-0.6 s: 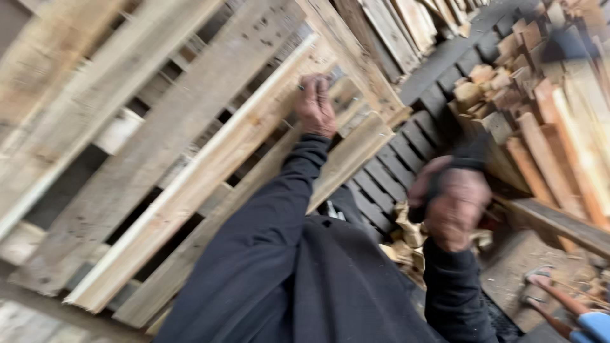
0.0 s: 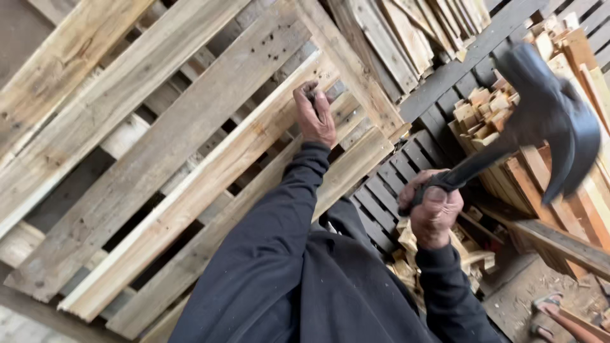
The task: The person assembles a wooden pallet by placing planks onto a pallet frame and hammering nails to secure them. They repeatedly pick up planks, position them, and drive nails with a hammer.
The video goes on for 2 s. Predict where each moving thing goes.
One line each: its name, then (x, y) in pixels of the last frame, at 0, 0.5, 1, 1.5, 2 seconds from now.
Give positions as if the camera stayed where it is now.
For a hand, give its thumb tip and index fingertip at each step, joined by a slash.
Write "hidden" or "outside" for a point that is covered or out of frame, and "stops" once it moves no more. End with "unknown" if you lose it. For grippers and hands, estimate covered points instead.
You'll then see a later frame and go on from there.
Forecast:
black-handled claw hammer: (505, 143) (388, 137) (383, 138) (375, 136) (376, 134)
small bunch of nails: (311, 91) (319, 103) (320, 121) (317, 100) (319, 100)
left hand: (319, 94)/(318, 87) (314, 82)/(318, 85) (321, 103)/(320, 102) (331, 98)/(325, 91) (340, 98)/(335, 94)
right hand: (429, 205)/(413, 201) (386, 182)/(383, 191) (384, 176)/(384, 186) stops

